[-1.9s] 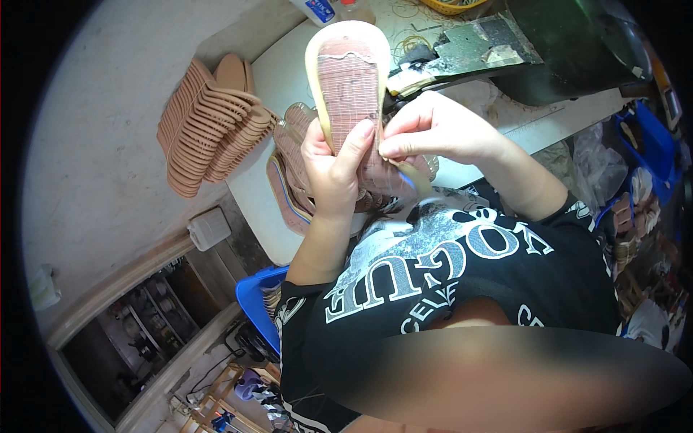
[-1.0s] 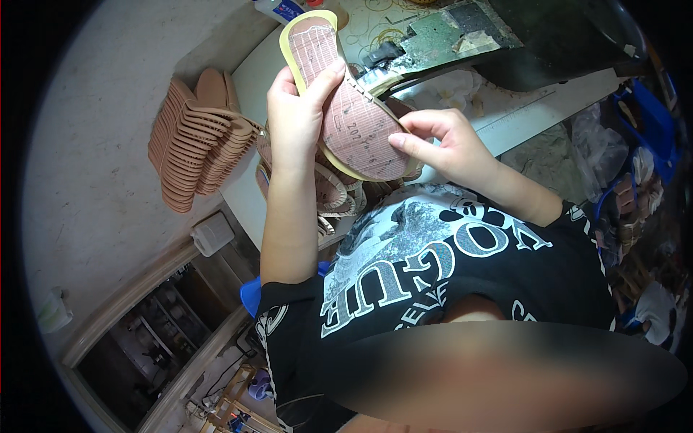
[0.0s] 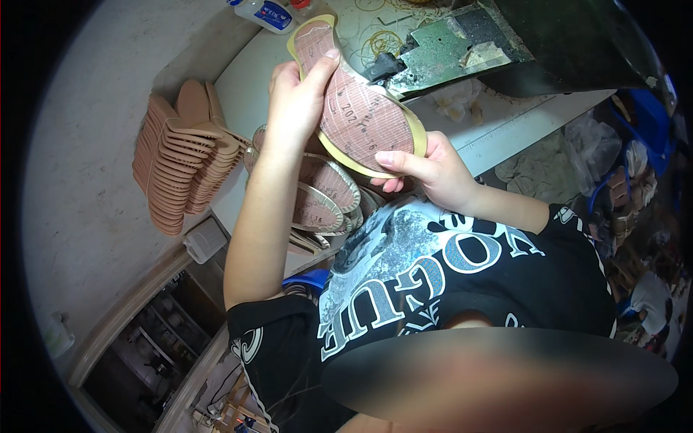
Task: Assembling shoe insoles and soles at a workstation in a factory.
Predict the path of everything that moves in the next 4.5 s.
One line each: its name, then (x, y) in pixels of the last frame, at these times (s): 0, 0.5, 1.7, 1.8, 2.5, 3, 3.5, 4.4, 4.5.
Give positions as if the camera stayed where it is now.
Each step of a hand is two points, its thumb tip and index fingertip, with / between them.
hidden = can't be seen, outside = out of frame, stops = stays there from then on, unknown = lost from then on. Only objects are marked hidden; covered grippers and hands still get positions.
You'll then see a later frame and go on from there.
pink insole with gold edging: (352, 103) (330, 105) (360, 150) (368, 141) (356, 121) (330, 87) (332, 125) (388, 164) (396, 161)
left hand: (332, 58)/(328, 72) (343, 105)/(332, 77) (346, 95)/(344, 132) (344, 98)/(342, 135) (315, 78)/(302, 104) (337, 102)/(350, 38) (358, 111)/(329, 101) (353, 96)/(345, 129) (353, 95)/(345, 131)
right hand: (381, 159)/(372, 162) (368, 123)/(358, 143) (361, 144)/(357, 137) (366, 126)/(363, 122) (392, 166)/(386, 179) (368, 127)/(355, 147) (392, 127)/(375, 149) (377, 99)/(374, 117) (383, 103)/(379, 121)

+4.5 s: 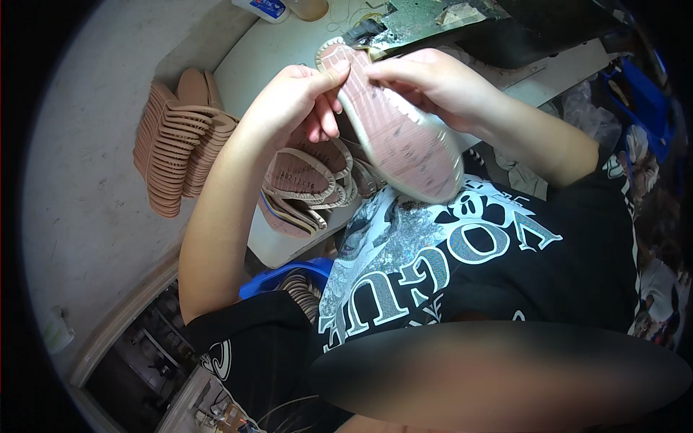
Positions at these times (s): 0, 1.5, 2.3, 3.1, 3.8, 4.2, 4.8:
pink insole with gold edging: (390, 124) (262, 173) stops
pink insole with gold edging: (284, 219) (276, 195) (258, 177) (318, 124) (328, 133) (333, 133) (338, 131)
left hand: (344, 68)/(338, 105) (272, 194)/(264, 199) (262, 191)/(222, 169) (355, 200)/(330, 192) (350, 199)/(325, 196) (360, 191)/(327, 195) (357, 187)/(323, 177)
right hand: (375, 72)/(372, 92) (327, 164)/(315, 158) (325, 181)/(308, 152) (344, 196)/(368, 178) (349, 193)/(376, 176) (350, 187)/(347, 178) (349, 171)/(336, 169)

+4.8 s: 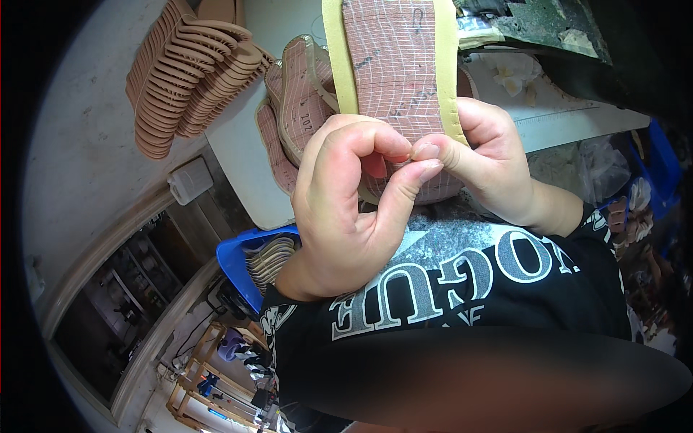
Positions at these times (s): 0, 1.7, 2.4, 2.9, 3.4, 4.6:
pink insole with gold edging: (396, 92) (395, 104) (367, 136) (412, 94) (402, 104) (417, 79)
left hand: (426, 166)/(399, 144) (411, 167)/(390, 164) (262, 160)/(230, 144) (263, 99)/(284, 85) (393, 55)/(397, 30) (428, 27)/outside
right hand: (428, 146)/(406, 138) (430, 152)/(403, 143) (458, 191)/(386, 152) (442, 165)/(419, 142) (484, 107)/(430, 130) (494, 103)/(447, 139)

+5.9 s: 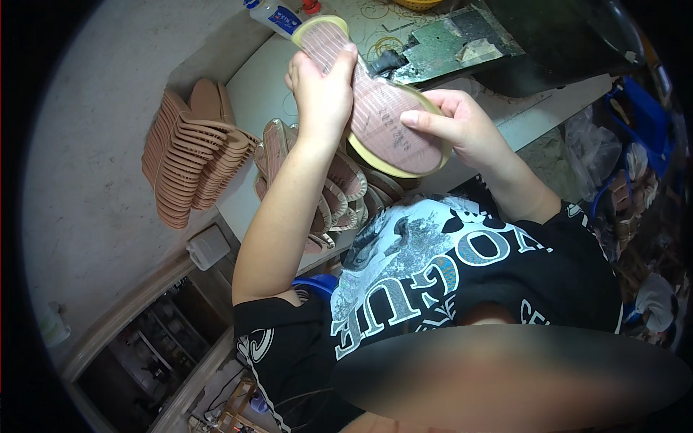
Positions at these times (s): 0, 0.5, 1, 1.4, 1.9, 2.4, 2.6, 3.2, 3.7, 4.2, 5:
pink insole with gold edging: (370, 103) (363, 103) (354, 109) (345, 117) (336, 122) (376, 131) (382, 126) (368, 108) (360, 85) (358, 89) (328, 151)
left hand: (351, 49)/(326, 54) (346, 44)/(308, 43) (359, 110)/(346, 80) (358, 108)/(341, 100) (345, 98)/(337, 98) (361, 85)/(356, 116) (358, 92)/(351, 128) (338, 82)/(325, 104) (321, 49)/(303, 69) (367, 87)/(356, 73) (358, 86)/(349, 103)
right hand: (407, 121)/(392, 116) (394, 143)/(381, 144) (388, 123)/(373, 138) (397, 111)/(377, 136) (383, 86)/(370, 117) (378, 136)/(368, 126) (385, 133)/(373, 127) (411, 174)/(409, 179) (392, 120)/(380, 135) (396, 102)/(378, 124) (380, 79)/(365, 102)

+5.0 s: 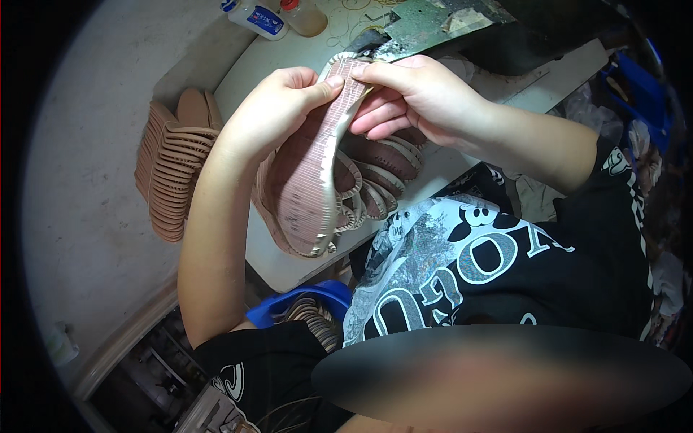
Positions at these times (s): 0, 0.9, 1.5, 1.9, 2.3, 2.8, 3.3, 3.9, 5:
pink insole with gold edging: (316, 152) (366, 114) (292, 189) (292, 201) stops
pink insole with gold edging: (292, 235) (292, 235) (292, 235) (283, 247) (289, 220) (348, 143) (363, 109) (353, 83) (321, 109)
left hand: (341, 80)/(335, 100) (309, 57)/(305, 99) (219, 193)/(226, 183) (274, 221)/(266, 229) (280, 222)/(272, 185) (372, 140)/(343, 113) (332, 54)/(323, 63) (324, 28)/(326, 51) (341, 77)/(326, 86)
right hand: (362, 68)/(351, 96) (392, 119)/(374, 121) (328, 216)/(314, 178) (426, 210)/(394, 166) (353, 206)/(342, 219) (378, 174)/(386, 181) (393, 138)/(382, 145) (380, 132)/(371, 146) (371, 73)/(354, 100)

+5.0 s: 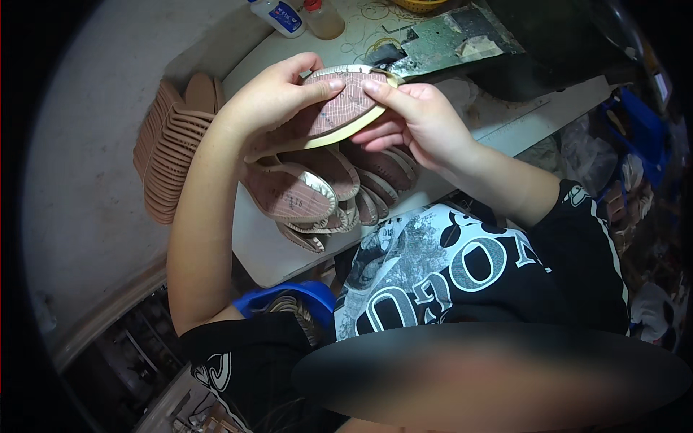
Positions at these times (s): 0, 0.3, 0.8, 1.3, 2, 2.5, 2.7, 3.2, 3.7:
pink insole with gold edging: (325, 111) (312, 138) (370, 137) (358, 116) (360, 82) (358, 111) (350, 116) (321, 150) (360, 161)
left hand: (346, 82)/(330, 88) (330, 75)/(313, 90) (343, 81)/(338, 118) (332, 65)/(322, 93) (363, 94)/(363, 53) (372, 105)/(346, 89) (370, 110)/(344, 110) (360, 91)/(348, 107) (355, 82)/(346, 109)
right hand: (375, 82)/(355, 105) (355, 68)/(344, 88) (367, 128)/(366, 137) (386, 162)/(379, 169) (394, 103)/(379, 130) (409, 119)/(383, 132) (408, 111)/(383, 132) (383, 79)/(366, 99) (372, 74)/(365, 94)

